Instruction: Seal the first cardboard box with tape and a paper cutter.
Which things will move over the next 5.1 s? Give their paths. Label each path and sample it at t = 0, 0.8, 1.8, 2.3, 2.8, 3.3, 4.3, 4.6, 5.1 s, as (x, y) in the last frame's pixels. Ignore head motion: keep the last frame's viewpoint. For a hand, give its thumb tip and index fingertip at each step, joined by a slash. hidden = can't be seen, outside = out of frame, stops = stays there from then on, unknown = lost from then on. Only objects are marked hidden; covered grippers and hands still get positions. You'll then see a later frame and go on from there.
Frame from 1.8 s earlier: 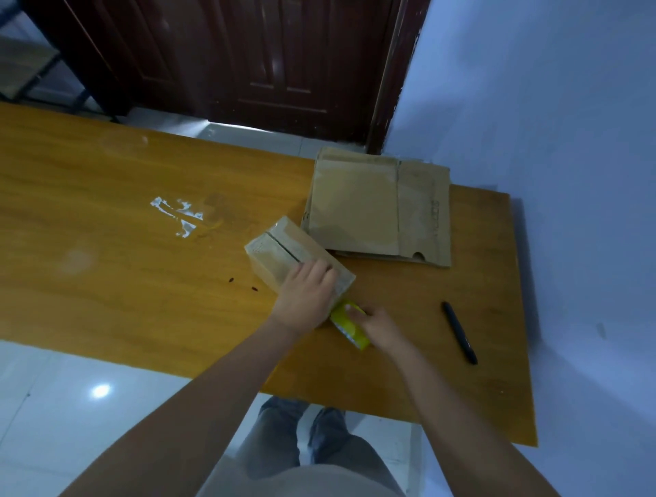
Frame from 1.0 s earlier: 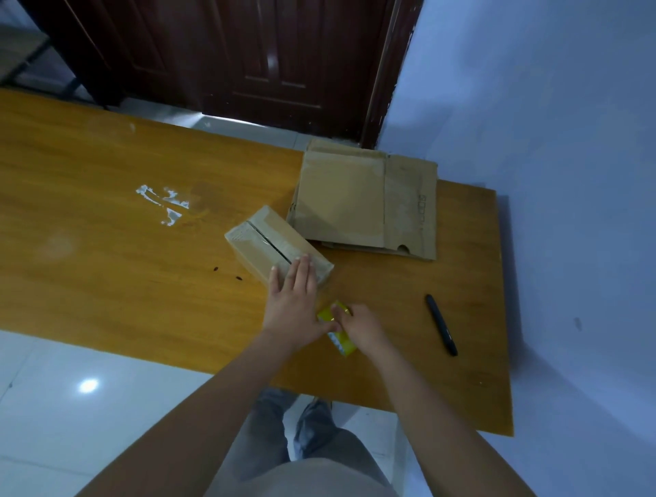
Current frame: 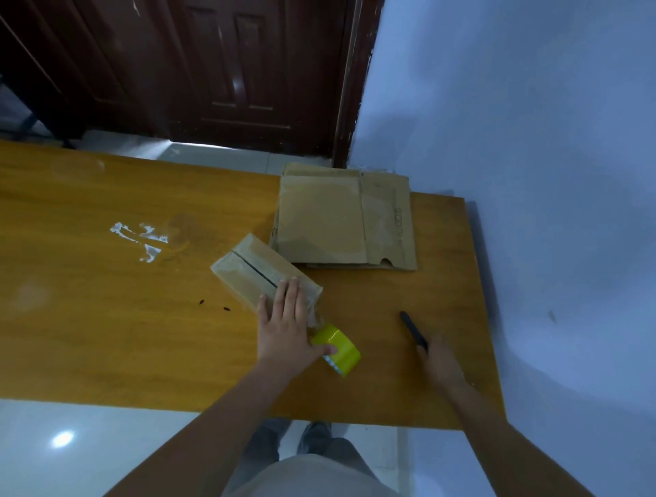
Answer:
small cardboard box: (265, 279) (264, 278) (265, 277) (266, 277) (266, 277) (266, 276) (266, 298) (268, 306) (268, 306)
yellow tape roll: (337, 349) (335, 349) (337, 350) (332, 350) (333, 351) (332, 351) (349, 309) (341, 304) (337, 268)
black paper cutter: (417, 336) (340, 326) (403, 315) stops
left hand: (341, 338)/(297, 279) (340, 340)/(297, 277) (340, 341)/(299, 277) (326, 320)/(297, 293) (304, 328)/(290, 297) (295, 327)/(293, 289) (307, 305)/(297, 279) (320, 268)/(321, 260) (318, 228)/(316, 238)
right hand: (420, 345)/(425, 345) (348, 330)/(351, 328) (331, 308)/(347, 296) (317, 325)/(320, 323) (322, 329)/(327, 331) (322, 326)/(328, 331) (337, 279)/(341, 282) (324, 269)/(332, 272) (343, 240)/(339, 240)

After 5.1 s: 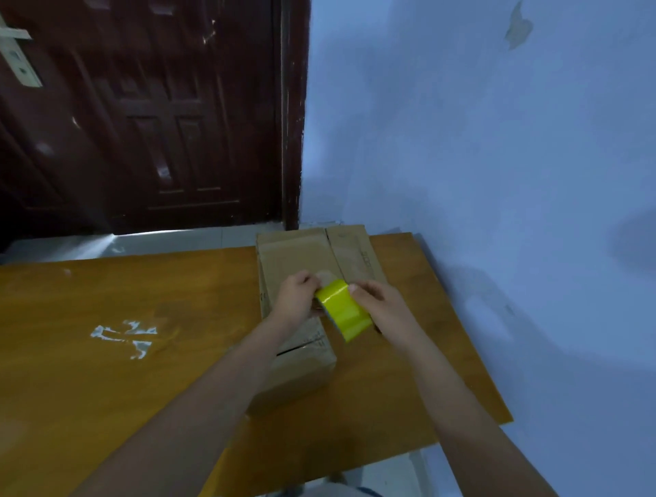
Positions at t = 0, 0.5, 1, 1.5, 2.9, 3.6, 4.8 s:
small cardboard box: (287, 364) (287, 364) (287, 364) (284, 359) (294, 363) (272, 353) (276, 353)
yellow tape roll: (344, 309) (347, 333) (358, 380) (355, 388) (350, 389) (338, 360) (348, 391)
left hand: (317, 281)/(319, 289) (310, 271)/(316, 283) (313, 293)/(306, 308) (313, 305)/(306, 318) (322, 320)/(311, 327) (307, 356)/(301, 336) (336, 376)/(306, 360)
right hand: (348, 284)/(342, 285) (340, 312)/(344, 325) (348, 353)/(350, 376) (344, 364)/(355, 381) (338, 370)/(349, 386) (324, 347)/(331, 358) (337, 362)/(345, 387)

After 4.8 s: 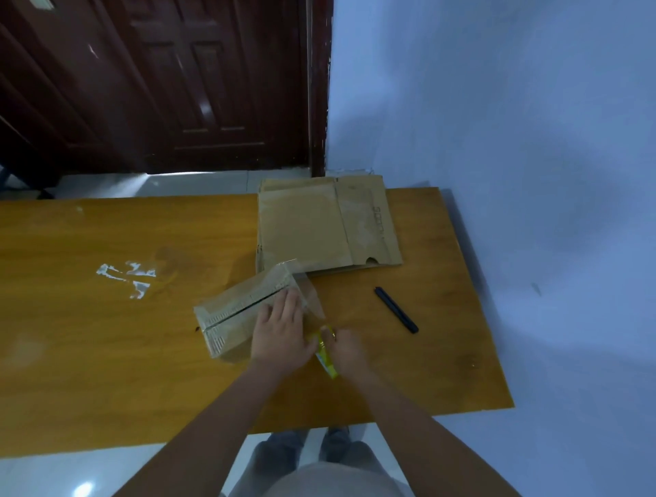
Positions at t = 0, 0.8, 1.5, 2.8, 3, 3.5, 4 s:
black paper cutter: (396, 309) (389, 320) (334, 327) (353, 314) (351, 320) (353, 328) (346, 327)
left hand: (314, 340)/(289, 319) (327, 336)/(292, 281) stops
right hand: (321, 325)/(326, 351) (392, 328)/(401, 326) (341, 328)/(334, 317) (363, 324)/(354, 316) (363, 327)/(354, 322) (364, 333)/(357, 328) (353, 327)/(346, 324)

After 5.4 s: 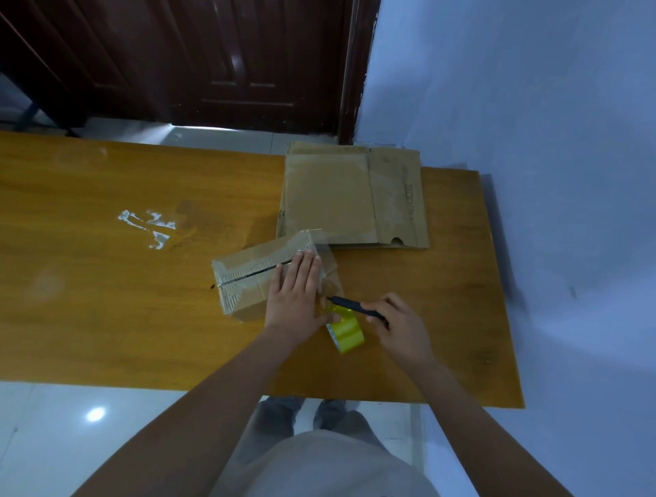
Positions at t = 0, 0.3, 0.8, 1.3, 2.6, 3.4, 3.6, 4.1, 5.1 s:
small cardboard box: (269, 275) (266, 275) (267, 275) (268, 275) (233, 275) (208, 280) (207, 278) (198, 269) (177, 264)
yellow tape roll: (344, 329) (340, 323) (340, 329) (339, 334) (317, 339) (311, 339) (303, 332) (276, 308) (230, 293)
black paper cutter: (357, 307) (370, 300) (406, 289) (403, 294) stops
left hand: (344, 310)/(314, 250) (343, 311)/(312, 250) (345, 312)/(313, 250) (341, 309)/(315, 250) (285, 295)/(276, 283) (266, 272)/(253, 270) (264, 266)/(254, 261) (249, 253)/(241, 240) (228, 249)/(224, 237)
right hand: (369, 317)/(362, 305) (382, 311)/(378, 299) (416, 304)/(413, 290) (334, 305)/(332, 300) (335, 304)/(335, 305) (341, 300)/(332, 304) (342, 296)/(328, 301) (312, 279)/(308, 286) (283, 280)/(275, 285)

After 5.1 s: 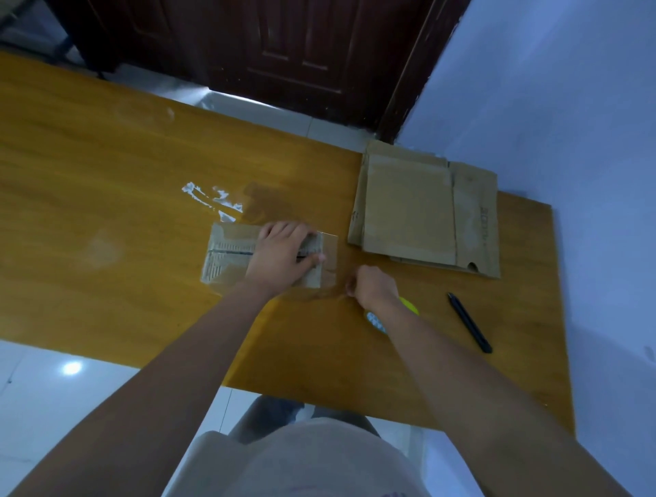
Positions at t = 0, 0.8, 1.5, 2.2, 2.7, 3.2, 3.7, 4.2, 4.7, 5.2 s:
left hand: (325, 252)/(311, 236) (321, 248)/(312, 234) (310, 244)/(311, 236) stops
right hand: (357, 289)/(346, 292) (363, 251)/(351, 242) (342, 256)/(339, 244) (326, 236)/(325, 242) (349, 275)/(331, 252) (317, 292)/(325, 277) (305, 290)/(325, 277) (319, 290)/(328, 283) (327, 310)/(332, 304) (348, 253)/(345, 255)

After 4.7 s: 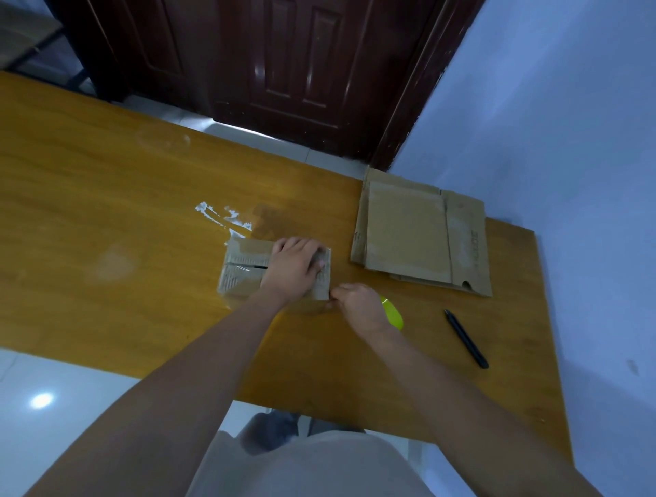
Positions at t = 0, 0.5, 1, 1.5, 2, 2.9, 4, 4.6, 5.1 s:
small cardboard box: (275, 273) (275, 273) (274, 271) (274, 275) (274, 276) (246, 247) (268, 257) stops
yellow tape roll: (385, 317) (385, 317) (385, 317) (385, 317) (385, 317) (385, 317) (385, 317) (382, 308) (369, 321)
left hand: (320, 256)/(321, 246) (320, 257)/(320, 247) (322, 258)/(320, 250) (323, 266)/(319, 256) (273, 304)/(262, 284) (270, 261)/(256, 219) (288, 287)/(294, 232) stops
right hand: (334, 322)/(339, 316) (355, 268)/(351, 270) (318, 322)/(320, 294) (335, 303)/(339, 254) (298, 272)/(304, 239) (267, 315)/(271, 289) (323, 285)/(329, 254) (348, 302)/(354, 303) (353, 311)/(363, 306)

